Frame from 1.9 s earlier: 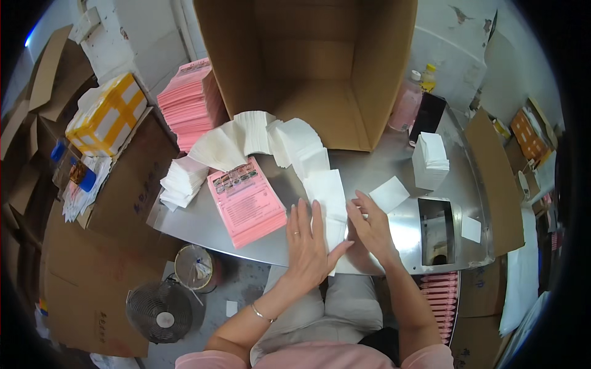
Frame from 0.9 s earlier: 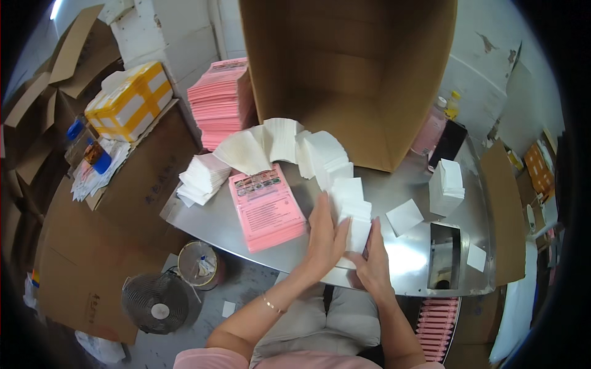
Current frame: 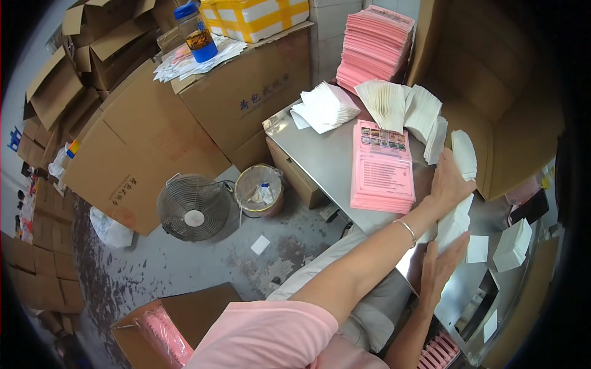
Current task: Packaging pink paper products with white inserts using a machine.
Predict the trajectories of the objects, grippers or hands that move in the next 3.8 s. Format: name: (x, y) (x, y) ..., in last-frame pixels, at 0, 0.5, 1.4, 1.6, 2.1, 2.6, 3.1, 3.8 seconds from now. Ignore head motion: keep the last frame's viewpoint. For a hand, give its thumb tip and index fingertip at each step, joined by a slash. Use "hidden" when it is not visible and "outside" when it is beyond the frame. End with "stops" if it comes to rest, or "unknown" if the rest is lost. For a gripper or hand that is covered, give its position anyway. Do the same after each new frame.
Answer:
tall stack of white folded napkins: (460, 198) (464, 245) (450, 234) (450, 235) (457, 225) (460, 224) (459, 230) (454, 226)
left hand: (468, 181)/(452, 156) (486, 231)/(468, 187) (456, 224)/(440, 175) (457, 222)/(438, 180) (439, 239)/(447, 170) (442, 252)/(448, 179) (445, 240)/(439, 187) (429, 238)/(437, 182)
right hand: (437, 245)/(468, 231) (466, 281)/(465, 274) (452, 275)/(474, 265) (460, 260)/(470, 251) (444, 252)/(484, 234) (461, 259)/(483, 235) (464, 244)/(464, 240) (443, 247)/(476, 228)

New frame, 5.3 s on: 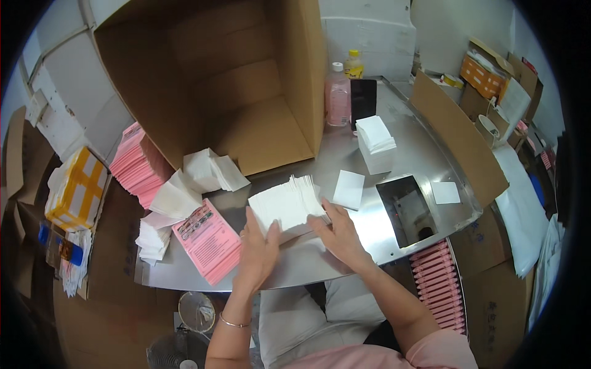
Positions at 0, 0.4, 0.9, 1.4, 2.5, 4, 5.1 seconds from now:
tall stack of white folded napkins: (286, 207) (282, 205) (274, 204) (279, 203) (392, 144) stops
stack of white folded napkins: (376, 144) (376, 144) (376, 144) (376, 144) (417, 152) stops
single white folded napkin: (348, 189) (348, 189) (348, 189) (345, 191) (337, 165) stops
left hand: (273, 226)/(250, 209) (275, 221)/(248, 201) (282, 211)/(245, 203) (284, 226)/(245, 181) (390, 134)/(374, 135) (158, 242)/(137, 247) (178, 207)/(148, 207)
right hand: (307, 224)/(318, 203) (293, 219)/(302, 207) (288, 226)/(288, 208) (335, 219)/(339, 200) (443, 170)/(435, 164) (245, 190)/(243, 164) (211, 169)/(223, 163)

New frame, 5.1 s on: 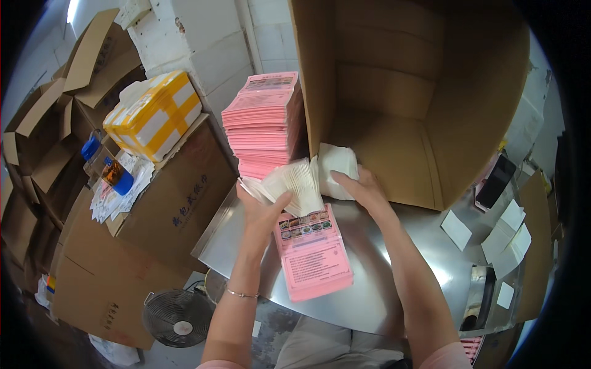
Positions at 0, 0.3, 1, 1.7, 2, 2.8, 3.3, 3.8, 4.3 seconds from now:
stack of white folded napkins: (337, 171) (326, 162) (328, 170) (443, 262) (449, 271) (453, 270) (456, 271) (456, 272) (440, 267)
stack of white folded napkins: (284, 187) (291, 186) (291, 191) (405, 251) (406, 256) (405, 258) (402, 266) (405, 265) (395, 261)
left hand: (286, 196)/(243, 177) (299, 197)/(248, 176) (311, 212)/(258, 177) (424, 261)/(393, 220) (420, 241)/(400, 229) (419, 263)/(383, 250) (411, 273)/(387, 262) (410, 255)/(386, 223) (401, 265)/(380, 230)
right hand: (340, 172)/(349, 168) (312, 179)/(345, 145) (313, 193)/(351, 147) (420, 274)/(452, 241) (423, 287)/(450, 248) (421, 286)/(449, 255) (424, 284)/(453, 255) (421, 284)/(452, 256) (409, 280)/(434, 248)

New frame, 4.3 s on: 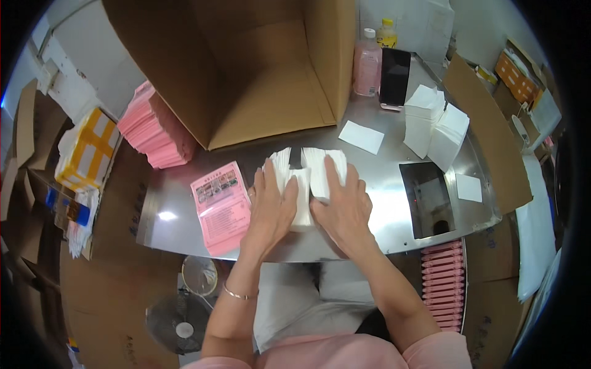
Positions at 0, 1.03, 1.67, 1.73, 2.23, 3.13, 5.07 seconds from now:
stack of white folded napkins: (324, 172) (338, 172) (348, 193) (355, 195) (358, 196) (355, 192) (398, 117)
stack of white folded napkins: (291, 184) (277, 178) (271, 176) stops
stack of white folded napkins: (449, 137) (449, 137) (449, 137) (449, 137) (449, 137) (449, 137) (460, 127)
left hand: (296, 186)/(265, 162) (268, 183)/(259, 173) (353, 190)/(330, 171) (354, 189)/(326, 170) (356, 196)/(341, 174) (342, 195)/(326, 179) (393, 107)/(393, 114)
right hand: (319, 200)/(330, 159) (345, 199)/(355, 158) (349, 235)/(378, 176) (353, 242)/(382, 181) (363, 247)/(375, 182) (361, 231)/(364, 192) (428, 136)/(431, 123)

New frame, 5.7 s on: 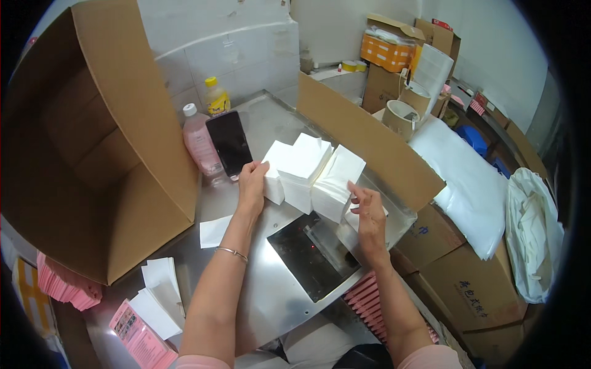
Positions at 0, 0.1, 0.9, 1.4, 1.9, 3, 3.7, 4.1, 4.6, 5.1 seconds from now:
tall stack of white folded napkins: (303, 171) (307, 171) (330, 163) stops
stack of white folded napkins: (274, 171) (280, 168) (299, 162) stops
stack of white folded napkins: (159, 301) (159, 301) (159, 301) (159, 302) (173, 296) (199, 294) (208, 291) (206, 288) (202, 289) (202, 285)
stack of white folded napkins: (337, 183) (339, 184) (354, 195) stops
small white folded napkin: (369, 217) (371, 218) (379, 228) stops
left hand: (265, 160)/(261, 161) (273, 159)/(269, 158) (312, 302)/(317, 286) (169, 317)/(131, 304) (184, 320)/(145, 305) (200, 325)/(159, 298) (230, 330)/(186, 302) (228, 321)/(168, 291) (223, 320)/(167, 292) (210, 317)/(173, 290)
right hand: (364, 198)/(351, 185) (367, 205)/(366, 191) (371, 251)/(372, 237) (187, 281)/(185, 263) (175, 312)/(175, 286) (211, 281)/(212, 253) (227, 297)/(228, 275) (230, 279)/(227, 270) (214, 287)/(217, 269) (211, 274)/(225, 270)

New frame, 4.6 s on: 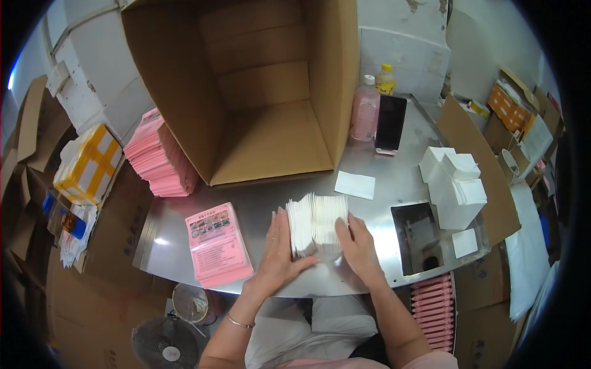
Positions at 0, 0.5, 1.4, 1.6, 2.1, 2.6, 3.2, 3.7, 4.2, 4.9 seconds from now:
stack of white folded napkins: (317, 224) (316, 222) (310, 229) (313, 240) (311, 236) (308, 228) (307, 226) (306, 235) (388, 181) (414, 167)
single white folded napkin: (355, 185) (355, 185) (355, 185) (355, 185) (355, 185) (355, 185) (355, 185) (355, 185) (348, 183) (338, 179)
left hand: (315, 261)/(282, 212) (310, 251)/(288, 213) (315, 257)/(306, 239) (309, 248)/(289, 228) (313, 250)/(290, 222) (293, 225)/(275, 207) (307, 224)/(291, 206) (305, 246)/(289, 211) (392, 178)/(388, 181) (326, 196)/(327, 178)
right hand: (338, 224)/(339, 214) (337, 214)/(341, 219) (316, 248)/(322, 229) (324, 236)/(330, 224) (314, 271)/(327, 233) (317, 262)/(334, 224) (318, 258)/(324, 225) (334, 274)/(340, 252) (435, 249)/(454, 240) (435, 253)/(454, 240)

